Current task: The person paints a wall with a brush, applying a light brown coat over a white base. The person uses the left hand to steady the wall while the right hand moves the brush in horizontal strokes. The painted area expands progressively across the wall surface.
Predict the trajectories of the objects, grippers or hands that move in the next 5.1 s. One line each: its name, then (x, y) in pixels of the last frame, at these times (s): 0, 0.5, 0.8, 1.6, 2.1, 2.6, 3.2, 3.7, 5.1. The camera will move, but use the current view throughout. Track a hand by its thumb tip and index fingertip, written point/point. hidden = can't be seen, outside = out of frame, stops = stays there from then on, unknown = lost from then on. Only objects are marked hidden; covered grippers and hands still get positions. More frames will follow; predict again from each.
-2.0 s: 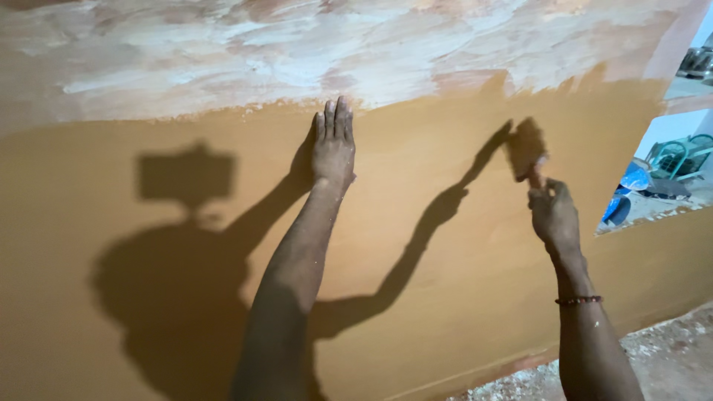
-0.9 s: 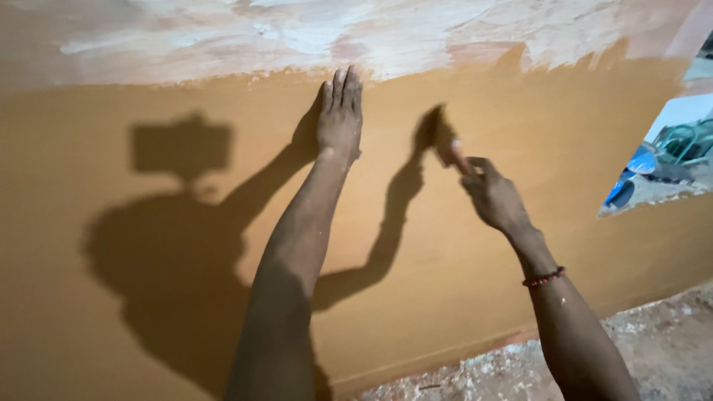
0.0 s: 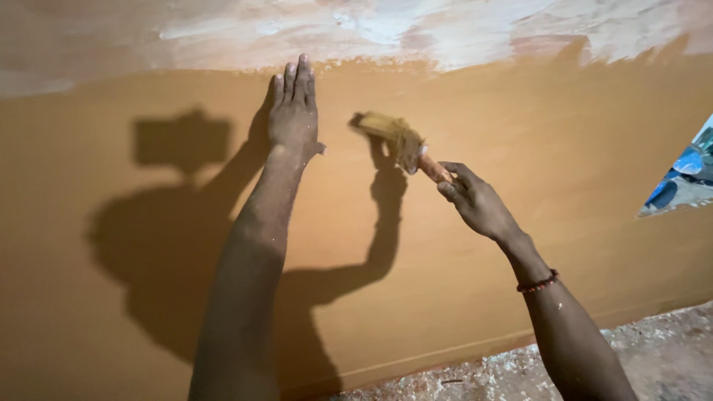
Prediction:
wide paintbrush with orange handle: (408, 150) (534, 144) (404, 162) (509, 140) (456, 142) (341, 156) (491, 138) (320, 180) (422, 190)
left hand: (324, 151)/(308, 67) (325, 152)/(308, 71) (323, 156)/(310, 70) (330, 155)/(309, 70) (293, 149)/(264, 66) (259, 161)/(239, 77) (249, 163)/(233, 77) (252, 152)/(232, 72) (228, 167)/(217, 86)
right hand: (444, 186)/(447, 170) (528, 175)/(542, 167) (430, 200)/(435, 183) (510, 175)/(522, 163) (473, 182)/(483, 167) (354, 199)/(366, 179) (483, 181)/(499, 172) (358, 214)/(363, 195) (418, 224)/(435, 213)

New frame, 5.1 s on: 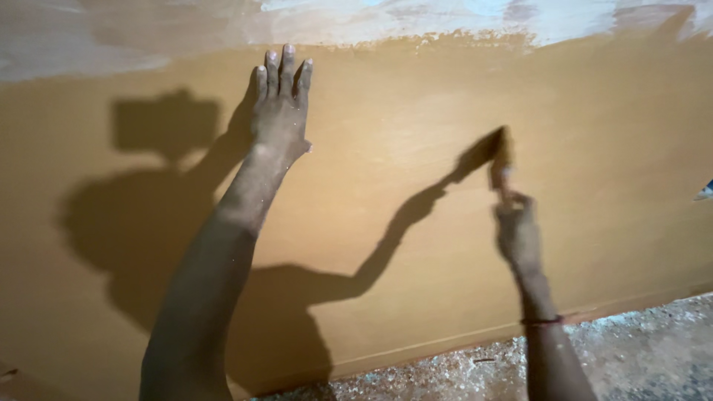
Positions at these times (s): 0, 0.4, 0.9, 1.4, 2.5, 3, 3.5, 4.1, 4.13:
wide paintbrush with orange handle: (501, 172) (388, 197) (471, 165) (401, 156) (520, 144) (344, 175) (462, 132) (306, 152) (335, 148)
left hand: (308, 147)/(304, 61) (295, 115)/(278, 35) (288, 129)/(272, 45) (273, 113)/(258, 38) (266, 135)/(239, 51) (257, 136)/(239, 54) (190, 115)/(202, 62) (161, 125)/(172, 73) (156, 127)/(171, 75)
right hand: (496, 207)/(514, 196) (425, 223)/(428, 210) (465, 205)/(482, 192) (429, 195)/(437, 185) (517, 189)/(536, 180) (375, 219)/(379, 198) (457, 178)/(459, 177) (335, 201)/(346, 184) (355, 201)/(367, 185)

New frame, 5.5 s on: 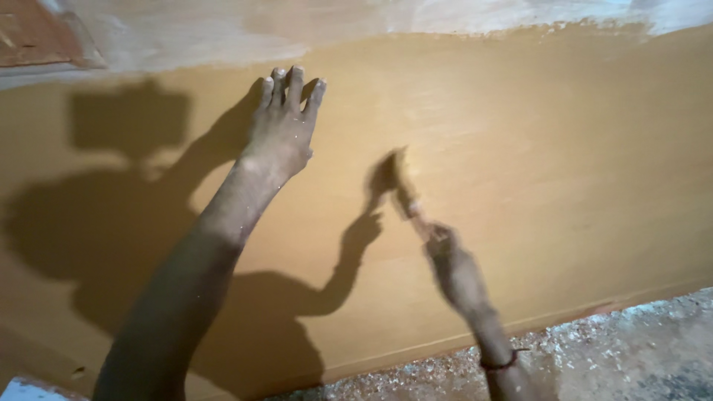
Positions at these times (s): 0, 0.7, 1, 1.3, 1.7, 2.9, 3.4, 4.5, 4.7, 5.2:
wide paintbrush with orange handle: (409, 200) (528, 197) (364, 260) (487, 206) (549, 210) (448, 183) (304, 166) (504, 141) (468, 146) (313, 181)
left hand: (301, 144)/(317, 79) (288, 138)/(311, 73) (301, 146)/(305, 69) (293, 141)/(289, 60) (298, 134)/(293, 54) (196, 133)/(207, 72) (174, 141)/(151, 61) (160, 131)/(157, 69) (164, 133)/(160, 68) (162, 149)/(156, 86)
right hand: (431, 249)/(437, 228) (524, 236)/(529, 229) (409, 287)/(405, 276) (501, 251)/(504, 242) (545, 249)/(561, 245) (446, 224)/(467, 216) (339, 214)/(349, 198) (495, 197)/(514, 189) (470, 196)/(483, 186) (348, 230)/(358, 213)

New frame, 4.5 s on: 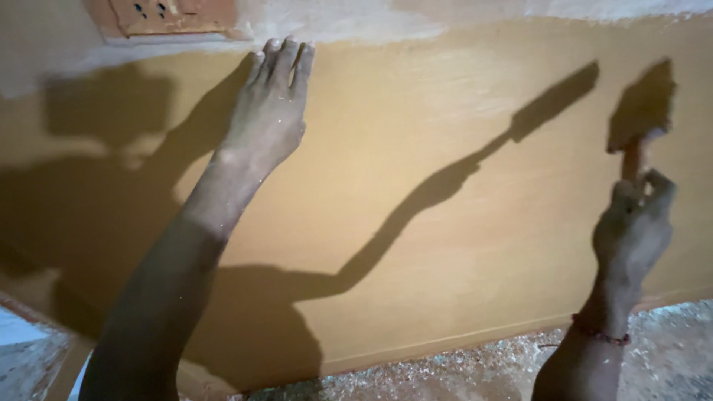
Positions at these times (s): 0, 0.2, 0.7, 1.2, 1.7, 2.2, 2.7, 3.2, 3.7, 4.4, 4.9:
wide paintbrush with orange handle: (638, 129) (592, 134) (422, 165) (480, 176) (449, 194) (385, 220) (401, 203) (263, 231) (435, 176) (275, 154) (408, 124)
left hand: (290, 107)/(304, 42) (291, 109)/(304, 41) (291, 125)/(300, 59) (294, 137)/(301, 68) (289, 127)/(292, 55) (275, 135)/(285, 62) (182, 131)/(175, 62) (175, 133)/(172, 60) (153, 141)/(139, 69) (100, 123)/(83, 50) (103, 125)/(106, 69)
right hand: (624, 186)/(642, 179) (590, 184)/(604, 175) (460, 215)/(466, 198) (488, 224)/(493, 215) (472, 243)/(471, 225) (389, 276)/(397, 251) (411, 259)/(423, 230) (307, 281)/(299, 251) (426, 236)/(443, 199) (311, 224)/(313, 198) (397, 183)/(419, 150)

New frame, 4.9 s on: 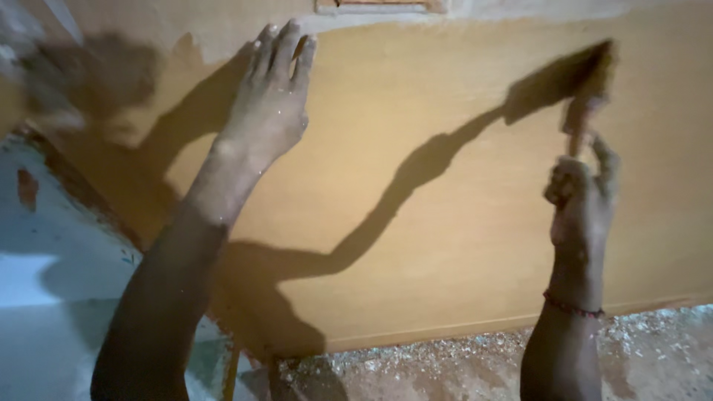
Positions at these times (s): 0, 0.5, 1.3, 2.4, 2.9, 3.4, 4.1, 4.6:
wide paintbrush with orange handle: (586, 106) (517, 117) (420, 158) (268, 137) (464, 145) (169, 164) (408, 115) (191, 146)
left hand: (289, 93)/(304, 38) (312, 104)/(317, 33) (316, 110)/(315, 22) (172, 63)/outside (174, 90)/(185, 14) (82, 40)/outside (130, 61)/outside (109, 82)/(105, 7)
right hand: (564, 164)/(589, 133) (545, 182)/(545, 159) (475, 221)/(464, 183) (314, 200)/(309, 170) (443, 205)/(462, 180) (225, 222)/(212, 181) (389, 185)/(415, 152) (230, 206)/(229, 176)

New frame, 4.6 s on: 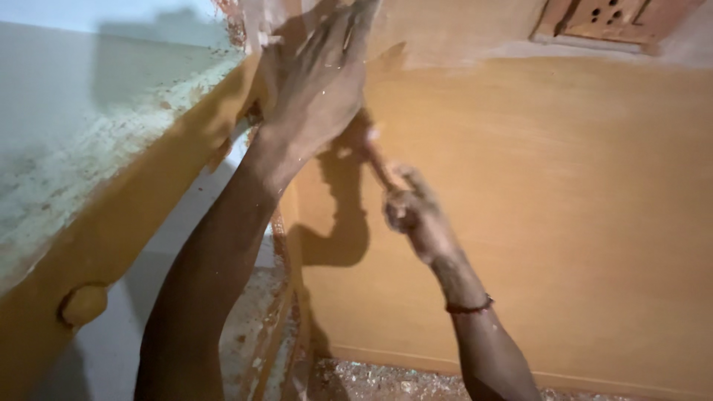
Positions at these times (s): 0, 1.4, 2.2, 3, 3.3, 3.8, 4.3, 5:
wide paintbrush with orange handle: (369, 139) (450, 227) (504, 242) (563, 218) outside (619, 216) outside outside
left hand: (338, 72)/(360, 8) (420, 130)/(446, 74) (513, 139)/(568, 80) (575, 140)/(623, 96) (562, 141)/(607, 98) (662, 128)/outside (649, 116)/outside outside
right hand: (393, 201)/(391, 172) (475, 287)/(471, 265) (541, 301)/(532, 275) (603, 285)/(593, 263) outside (676, 281)/(659, 248) outside outside

